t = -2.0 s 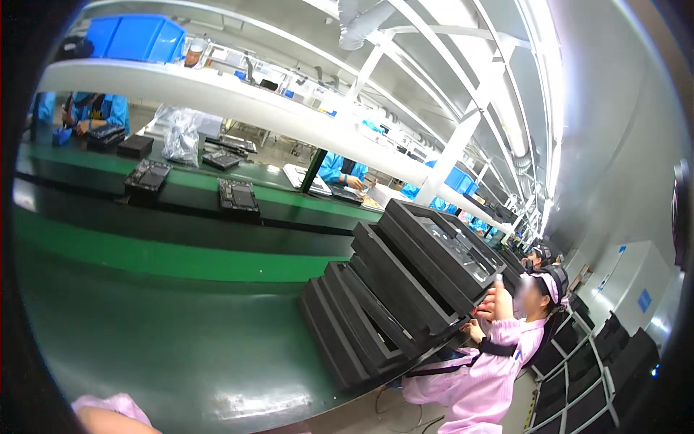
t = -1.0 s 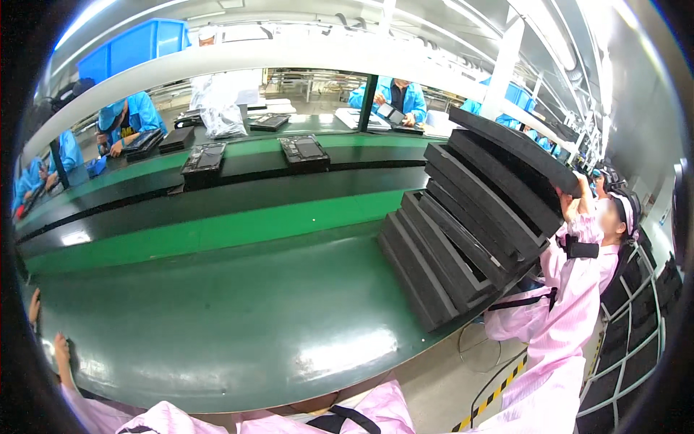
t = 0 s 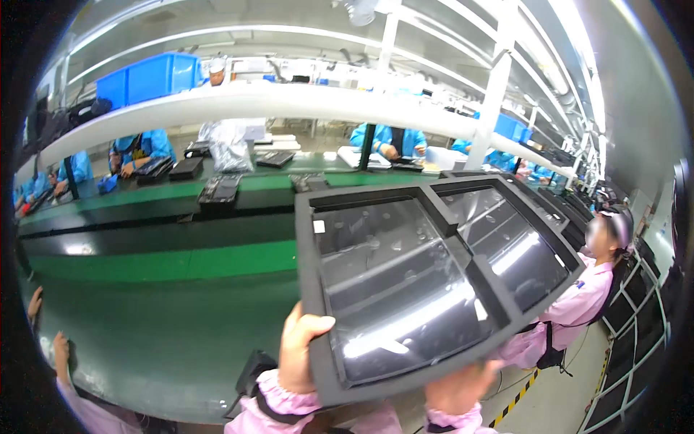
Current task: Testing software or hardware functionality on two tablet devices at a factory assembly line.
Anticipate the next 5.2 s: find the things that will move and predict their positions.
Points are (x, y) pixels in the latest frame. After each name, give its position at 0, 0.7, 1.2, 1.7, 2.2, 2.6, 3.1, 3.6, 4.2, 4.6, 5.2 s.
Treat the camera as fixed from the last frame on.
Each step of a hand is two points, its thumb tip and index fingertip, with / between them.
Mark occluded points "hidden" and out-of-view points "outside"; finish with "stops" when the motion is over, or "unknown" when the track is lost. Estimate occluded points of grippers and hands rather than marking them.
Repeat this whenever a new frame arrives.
black foam tray: (447, 260) (262, 355) (259, 350) stops
black tablet: (396, 288) (223, 365) (223, 360) stops
black tablet: (504, 244) (306, 346) (302, 343) (297, 338) stops
left hand: (323, 324)/(331, 300) (191, 394)/(188, 366) (245, 326)/(235, 311) (254, 316)/(241, 314) (199, 335)/(182, 314) (190, 355)/(171, 328) (204, 369)/(183, 327) (191, 368)/(175, 341) (192, 380)/(188, 359) (190, 385)/(187, 363) (197, 384)/(193, 360)
right hand: (500, 364)/(485, 321) (389, 388)/(391, 357) (329, 323)/(341, 309) (326, 316)/(343, 305) (325, 316)/(341, 306) (345, 347)/(356, 312) (345, 372)/(347, 325) (350, 359)/(348, 332) (354, 352)/(347, 337) (340, 362)/(332, 352) (335, 352)/(329, 340)

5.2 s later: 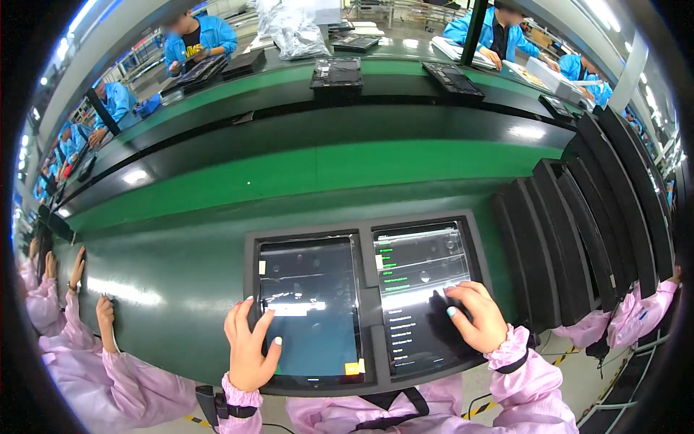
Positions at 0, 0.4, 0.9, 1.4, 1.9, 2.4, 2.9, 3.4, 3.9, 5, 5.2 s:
black tablet: (309, 311) (309, 311) (309, 311) (309, 311) (309, 311) (309, 311) (308, 306) (305, 306) (292, 304) (302, 284) (304, 285)
left hand: (273, 344)/(269, 315) (277, 340)/(271, 308) (300, 337)/(305, 311) (299, 264)/(296, 243) (343, 250)/(317, 237) (344, 250)/(314, 239) (267, 244)/(259, 238) (260, 236)/(259, 236) (252, 233)/(253, 233) (243, 212)/(260, 216) (246, 214)/(252, 214)
right hand: (457, 309)/(454, 292) (428, 318)/(419, 308) (476, 301)/(471, 289) (441, 251)/(462, 232) (435, 233)/(458, 230) (432, 226)/(449, 224) (323, 314)/(351, 281) (334, 281)/(358, 267) (323, 281)/(327, 278) (436, 272)/(445, 271) (439, 278)/(452, 266)

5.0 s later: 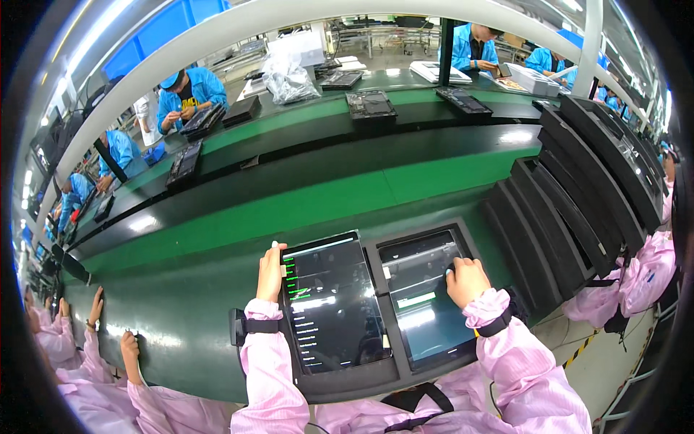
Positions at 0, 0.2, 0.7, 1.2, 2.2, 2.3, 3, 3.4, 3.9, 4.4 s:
black tablet: (429, 296) (429, 296) (432, 294) (435, 291) (421, 273) stops
left hand: (271, 245)/(284, 248) (274, 247)/(278, 247) (293, 317)/(269, 274) (289, 316)/(267, 273) (286, 309)/(273, 275) (285, 307)/(273, 275) (314, 270)/(310, 250) (315, 246)/(311, 245) (341, 244)/(333, 237) (338, 246)/(332, 236)
right hand: (448, 274)/(455, 272) (451, 279)/(461, 267) (462, 272)/(472, 257) (472, 257)/(465, 257) (449, 236)/(450, 234) (444, 238)/(447, 232) (415, 218)/(415, 204) (387, 226)/(389, 222) (415, 209)/(417, 214) (413, 210)/(415, 215)

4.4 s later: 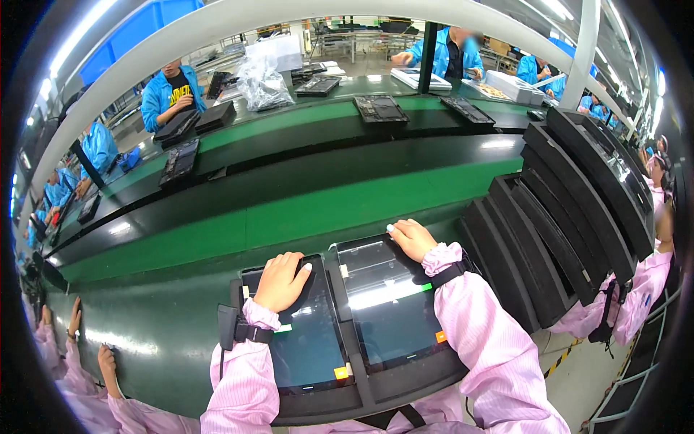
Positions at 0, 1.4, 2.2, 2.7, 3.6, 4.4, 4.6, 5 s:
left hand: (306, 269)/(300, 257) (335, 383)/(339, 362) (335, 384)/(334, 367) (334, 387)/(331, 365) (257, 355)/(245, 332) (258, 358)/(242, 330) (259, 359)/(242, 331) (255, 351)/(238, 323)
right hand: (389, 230)/(391, 234) (424, 353)/(405, 339) (424, 354)/(402, 349) (413, 360)/(394, 346) (429, 328)/(430, 303) (428, 329)/(426, 313) (427, 330)/(424, 316) (416, 340)/(411, 329)

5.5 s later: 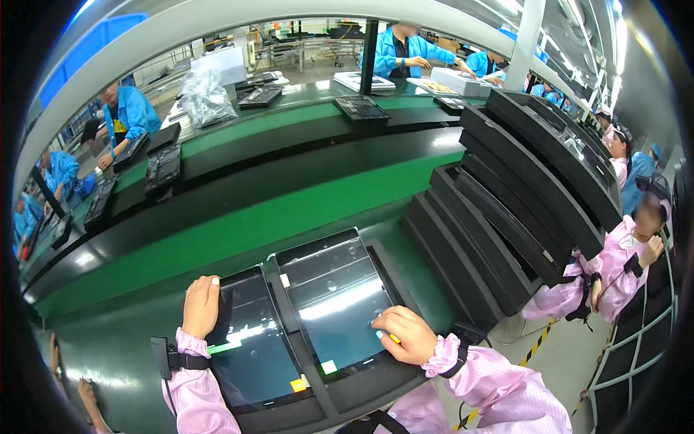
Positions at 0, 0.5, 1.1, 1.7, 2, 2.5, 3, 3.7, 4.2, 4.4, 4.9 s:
left hand: (216, 283)/(218, 283) (241, 280)/(239, 267) (249, 277)/(243, 272) (249, 277)/(243, 272) (249, 278)/(243, 272) (251, 278)/(245, 270) (253, 278)/(247, 268) (209, 282)/(215, 280) (256, 338)/(231, 291) unknown
right hand: (382, 335)/(377, 326) (361, 382)/(343, 365) (366, 377)/(355, 364) (372, 336)/(367, 315) (380, 323)/(378, 302) stops

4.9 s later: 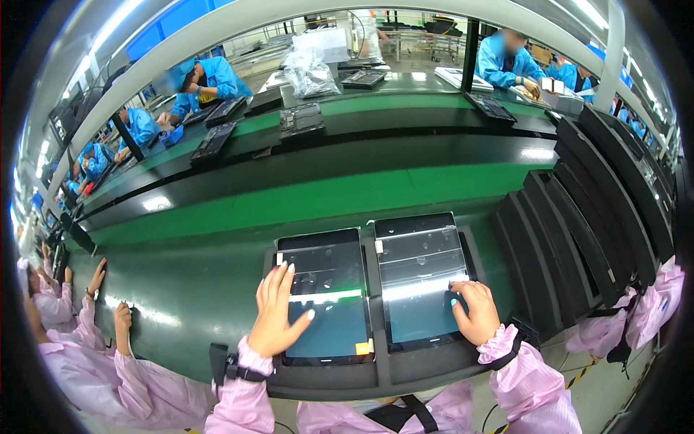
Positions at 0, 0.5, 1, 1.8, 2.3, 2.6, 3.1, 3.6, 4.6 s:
left hand: (311, 320)/(288, 272) (302, 370)/(296, 331) (311, 369)/(309, 337) (349, 368)/(349, 340) (350, 367)/(350, 339) (349, 369)/(347, 340) (282, 341)/(260, 309) (281, 345)/(271, 316) (268, 351)/(253, 325)
right hand: (456, 304)/(455, 291) (459, 303)/(457, 289) (459, 305)/(457, 290) (434, 340)/(427, 326) (413, 362)/(404, 344) (416, 355)/(410, 338) (477, 297)/(473, 286) (444, 317)/(441, 299) (468, 318)/(466, 300)

